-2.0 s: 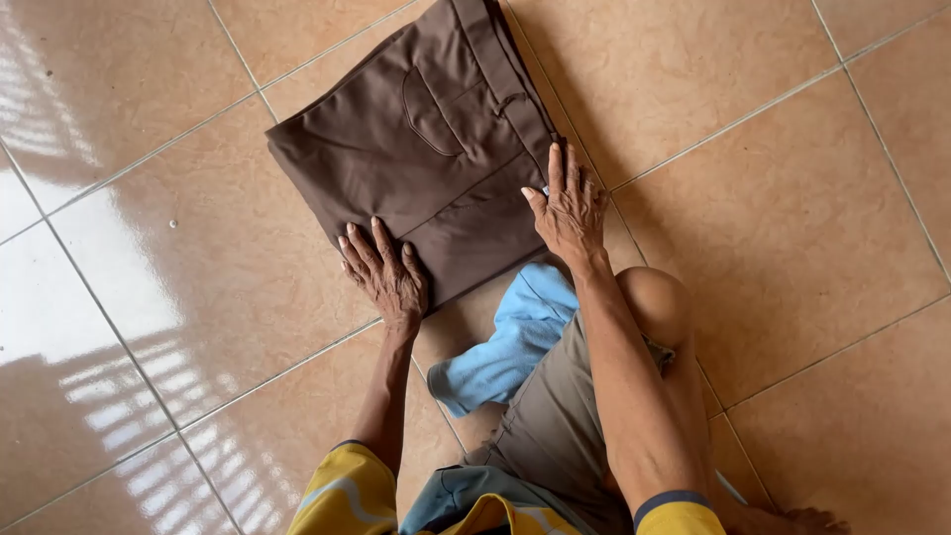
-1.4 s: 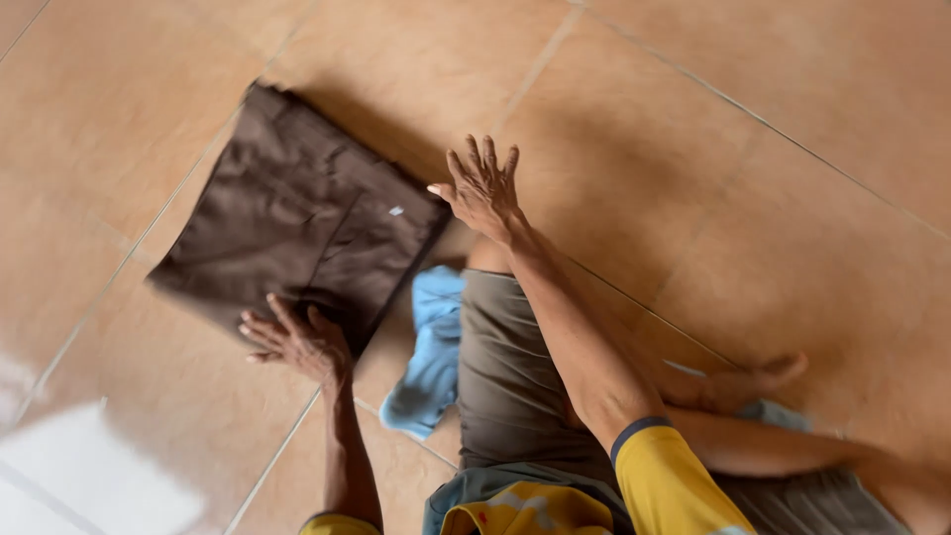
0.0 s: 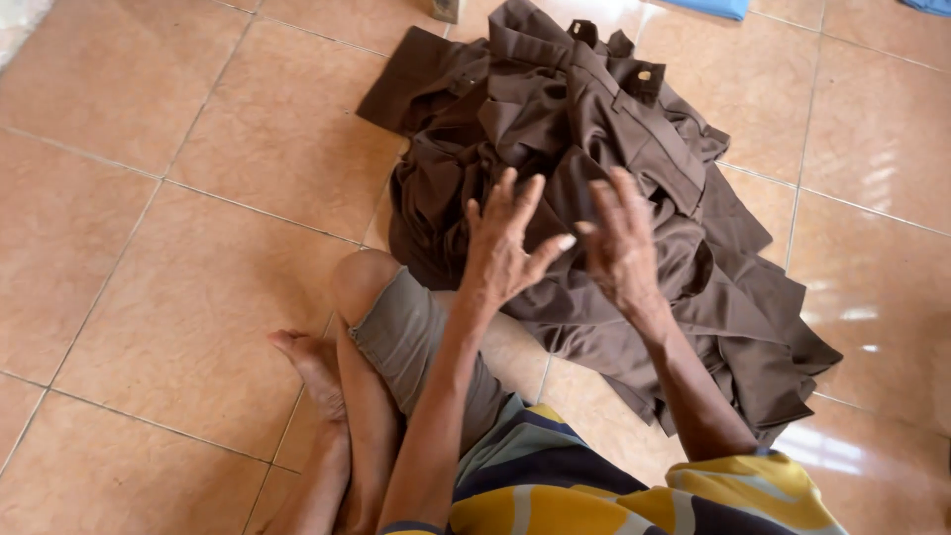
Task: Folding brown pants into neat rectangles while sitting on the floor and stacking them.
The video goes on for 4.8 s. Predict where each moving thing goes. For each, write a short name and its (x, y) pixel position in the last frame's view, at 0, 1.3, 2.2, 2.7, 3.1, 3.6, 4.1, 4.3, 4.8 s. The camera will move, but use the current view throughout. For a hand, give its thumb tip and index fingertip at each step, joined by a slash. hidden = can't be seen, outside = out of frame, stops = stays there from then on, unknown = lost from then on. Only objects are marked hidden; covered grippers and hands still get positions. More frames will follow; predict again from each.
brown pants: (594, 156) (594, 302) (325, 463) (354, 459) outside (177, 482) (156, 488) (179, 451) (187, 476)
left hand: (571, 243)/(539, 177) (515, 314)/(482, 273) (228, 522)/outside outside outside outside outside outside (322, 525)/(308, 485)
right hand: (576, 225)/(592, 185) (477, 387)/(495, 361) (469, 414)/(474, 305) (470, 343)/(479, 343) (184, 502)/(215, 403) (245, 479)/(188, 444) (276, 335)/(254, 331) (285, 331)/(273, 317) (167, 498)/(211, 401)

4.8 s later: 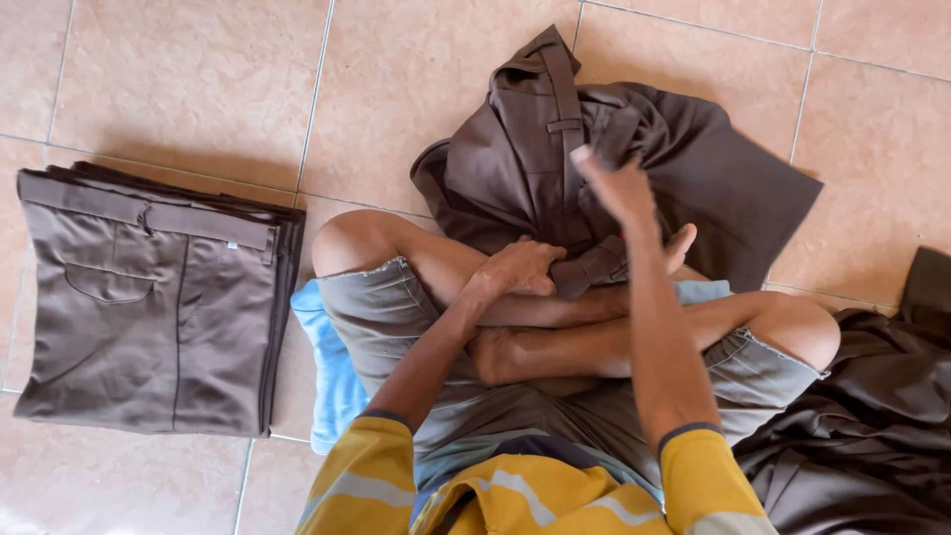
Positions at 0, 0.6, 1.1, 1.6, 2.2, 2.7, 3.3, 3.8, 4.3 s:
brown pants: (602, 171) (607, 135) (627, 87) (598, 93) (565, 60) (578, 122) (581, 121) (579, 132) (576, 145)
left hand: (546, 290)/(563, 264) (516, 219)/(496, 170) (537, 233)/(537, 218) (531, 207)/(522, 187) (543, 193)/(522, 143) (452, 189)/(448, 184) (547, 127)/(535, 120) (574, 146)/(570, 110) (525, 203)/(530, 186)
right hand: (576, 157)/(635, 162) (662, 128)/(667, 139) (547, 182)/(557, 160) (592, 188)/(624, 172) (573, 123)/(625, 76) (737, 185)/(741, 173) (625, 188)/(627, 191) (738, 168)/(696, 151) (630, 184)/(633, 176)

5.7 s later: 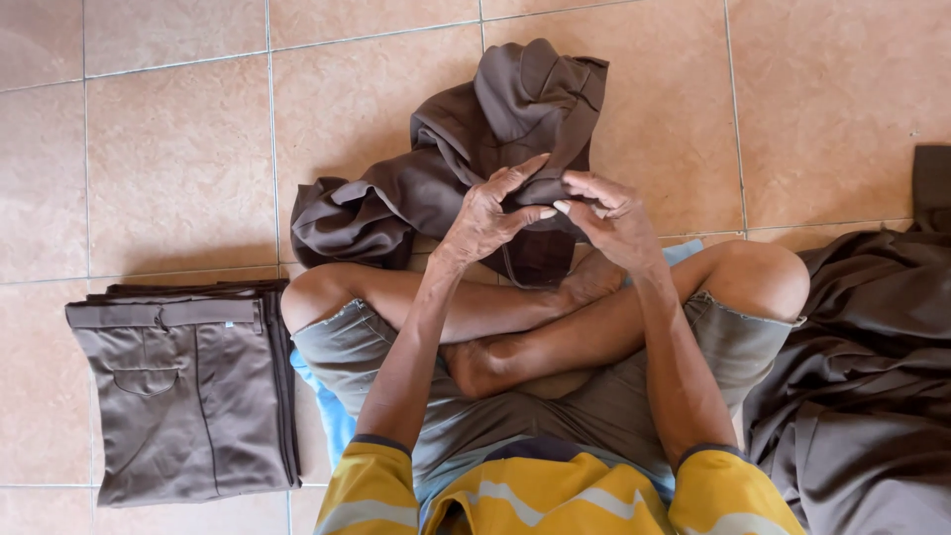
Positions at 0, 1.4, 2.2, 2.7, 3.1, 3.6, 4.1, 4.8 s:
brown pants: (475, 163) (439, 157) (466, 155) (459, 175) (462, 160) (482, 110) (493, 118) (513, 118)
left hand: (556, 221)/(551, 158) (341, 177)/(343, 168) (545, 205)/(543, 179) (559, 210)/(552, 192) (510, 130)/(492, 123) (333, 164)/(317, 174) (302, 185)/(280, 200) (289, 195)/(285, 193)
right hand: (562, 208)/(563, 176) (554, 223)/(559, 226) (548, 192)/(553, 178) (414, 265)/(418, 229) (454, 214)/(461, 185) (541, 204)/(535, 176) (659, 170)/(681, 165) (671, 168)/(689, 112)

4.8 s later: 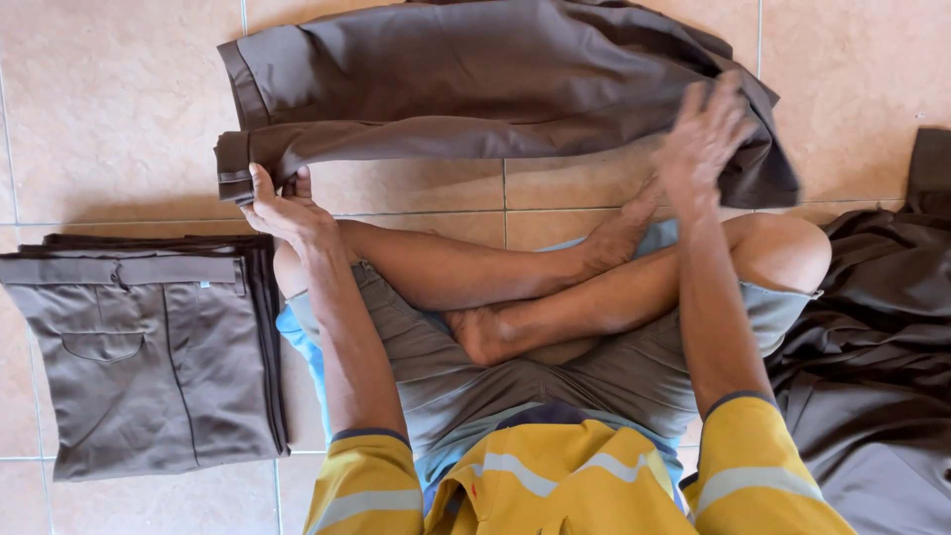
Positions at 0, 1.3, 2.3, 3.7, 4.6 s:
brown pants: (513, 89) (532, 94) (509, 76) (495, 102) (433, 108)
left hand: (249, 171)/(244, 167) (259, 179)/(266, 169) (243, 161)/(251, 184) (420, 175)/(371, 133) (259, 131)/(262, 99)
right hand: (672, 150)/(697, 89) (631, 61)/(616, 17) (630, 112)/(632, 88) (533, 150)/(521, 139) (614, 119)/(611, 82)

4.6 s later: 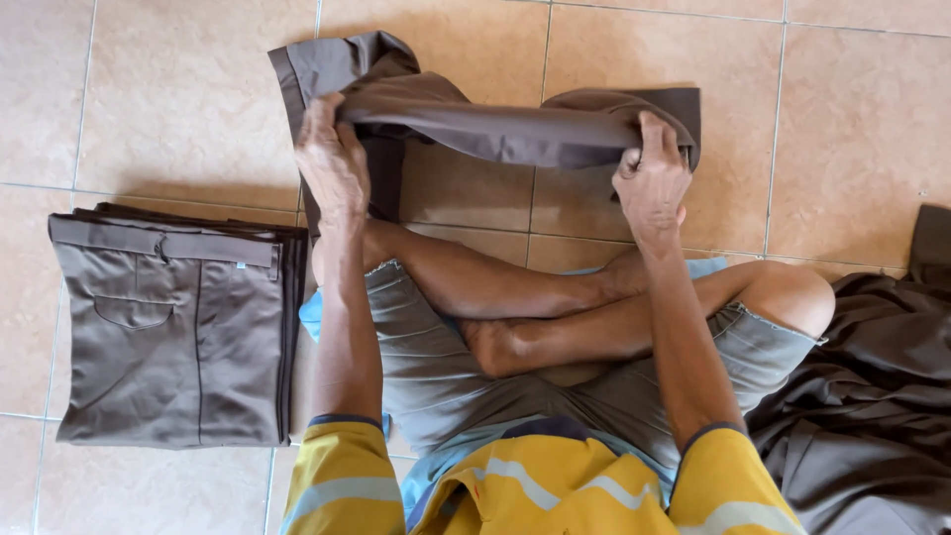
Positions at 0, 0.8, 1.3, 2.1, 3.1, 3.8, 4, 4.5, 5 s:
brown pants: (483, 131) (493, 133) (455, 129) (454, 124) (454, 131) (460, 120) (466, 115) (459, 127) (449, 133)
left hand: (336, 129)/(346, 102) (369, 184)/(371, 180) (390, 205)/(390, 174) (416, 201)/(421, 182) (431, 198)/(430, 181) (432, 191)/(441, 187) (435, 192)/(442, 186) (434, 195)/(436, 193) (491, 229)/(500, 191)
right hand: (640, 158)/(640, 124) (652, 202)/(641, 185) (683, 167)/(700, 171) (663, 165)/(673, 166) (689, 154)/(699, 175) (679, 155)/(705, 130) (672, 166)/(685, 172) (680, 175)/(691, 176) (699, 164)/(706, 157)

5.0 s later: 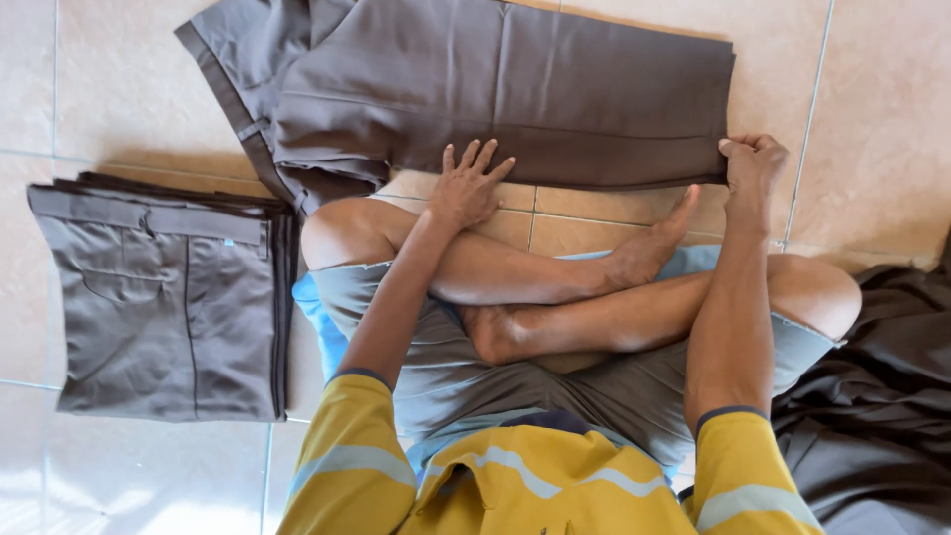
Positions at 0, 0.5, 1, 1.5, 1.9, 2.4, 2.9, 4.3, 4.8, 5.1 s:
brown pants: (461, 97) (395, 95) (448, 109) (522, 98) (517, 100) (519, 98) (492, 96) (535, 107) (520, 112) (527, 124)
left hand: (500, 204)/(512, 163) (507, 205)/(516, 170) (521, 198)/(505, 183) (494, 165)/(462, 111) (431, 143)/(388, 122) (471, 179)/(451, 118) (504, 178)/(499, 153) (540, 177)/(515, 136) (556, 150)/(538, 146) (639, 87)/(622, 91)
right hand: (728, 143)/(736, 137) (567, 103)/(578, 87) (683, 126)/(697, 120) (670, 161)/(693, 140) (648, 168)/(674, 141) (643, 171)/(673, 155) (597, 157)/(600, 154) (744, 155)/(761, 158) (721, 143)/(753, 151) (610, 202)/(582, 184)

